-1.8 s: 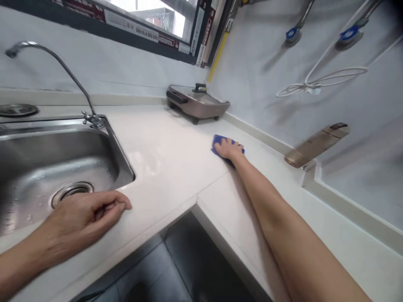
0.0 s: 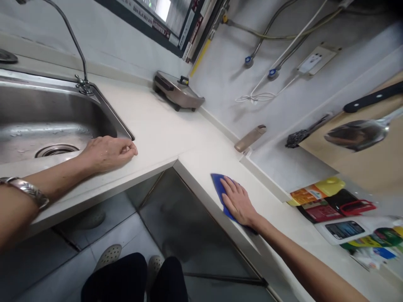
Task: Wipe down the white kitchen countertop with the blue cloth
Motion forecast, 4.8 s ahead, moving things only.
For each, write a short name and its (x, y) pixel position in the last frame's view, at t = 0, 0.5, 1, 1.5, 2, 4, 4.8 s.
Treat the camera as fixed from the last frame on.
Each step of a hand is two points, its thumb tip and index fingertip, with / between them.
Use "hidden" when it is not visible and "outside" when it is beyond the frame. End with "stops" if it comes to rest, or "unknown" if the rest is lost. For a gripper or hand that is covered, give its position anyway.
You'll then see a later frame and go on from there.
blue cloth: (227, 195) (196, 156) (206, 187) (201, 185) (190, 170) (212, 166) (266, 254)
right hand: (223, 196)/(220, 180) (192, 155)/(194, 147) (204, 200)/(200, 181) (197, 197)/(186, 181) (192, 171)/(187, 161) (207, 164)/(208, 156) (261, 266)/(259, 240)

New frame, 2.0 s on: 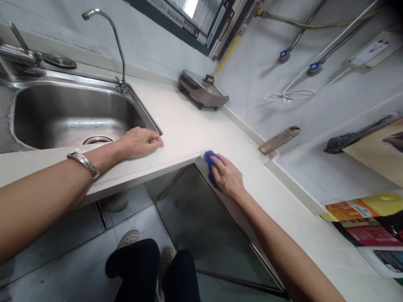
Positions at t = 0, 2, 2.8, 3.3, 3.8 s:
blue cloth: (212, 166) (234, 164) (291, 262) outside (319, 276)
left hand: (158, 145)/(162, 147) (160, 140)/(156, 143) (158, 141)/(157, 142) (160, 139)/(155, 139) unknown
right hand: (214, 167)/(210, 157) (229, 162)/(230, 154) (283, 273)/(283, 246) outside (305, 259)/(301, 240)

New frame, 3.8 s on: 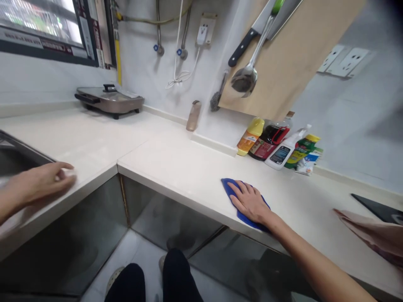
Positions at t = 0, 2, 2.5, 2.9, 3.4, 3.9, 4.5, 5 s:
blue cloth: (243, 201) (183, 138) (181, 161) (199, 189) (245, 206) (254, 192) (226, 163) (197, 173)
right hand: (232, 196)/(228, 184) (177, 135)/(180, 133) (173, 161)/(173, 152) (193, 187)/(189, 176) (237, 201)/(231, 189) (247, 189)/(250, 179) (218, 158)/(223, 156) (189, 174)/(189, 163)

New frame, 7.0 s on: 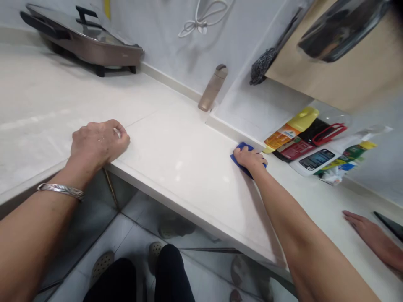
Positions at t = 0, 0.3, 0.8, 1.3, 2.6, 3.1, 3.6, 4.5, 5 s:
blue cloth: (246, 159) (224, 146) (182, 146) (212, 192) (285, 188) (287, 174) (297, 211) (253, 239) (234, 150)
right hand: (238, 149)/(246, 150) (216, 138)/(226, 138) (169, 146)/(172, 133) (198, 201)/(192, 177) (275, 180)/(277, 173) (277, 164)/(280, 162) (288, 208)/(285, 193) (234, 231)/(226, 208) (264, 135)/(259, 122)

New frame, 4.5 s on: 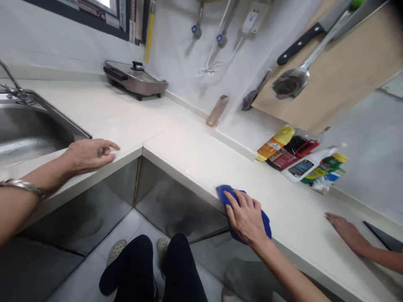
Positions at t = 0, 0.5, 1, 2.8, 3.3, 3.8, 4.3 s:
blue cloth: (241, 211) (229, 151) (215, 171) (200, 128) (195, 147) (248, 189) (216, 166)
right hand: (228, 205)/(223, 192) (245, 141)/(245, 134) (210, 173)/(210, 162) (193, 128)/(197, 124) (190, 154)/(191, 143) (243, 193)/(241, 181) (211, 170)/(211, 162)

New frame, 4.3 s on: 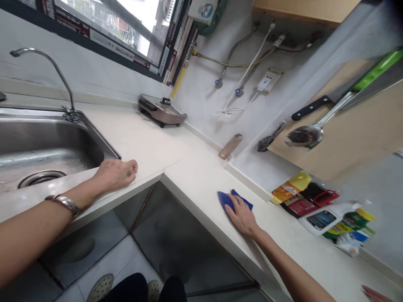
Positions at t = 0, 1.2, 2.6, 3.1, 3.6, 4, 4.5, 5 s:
blue cloth: (233, 203) (189, 155) (207, 170) (211, 158) (205, 151) (158, 136) (157, 155) (220, 200)
right hand: (227, 206)/(228, 196) (182, 153)/(184, 150) (203, 173)/(202, 166) (207, 157)/(209, 154) (198, 148)/(202, 147) (145, 134)/(150, 133) (153, 159)/(151, 152) (216, 206)/(214, 194)

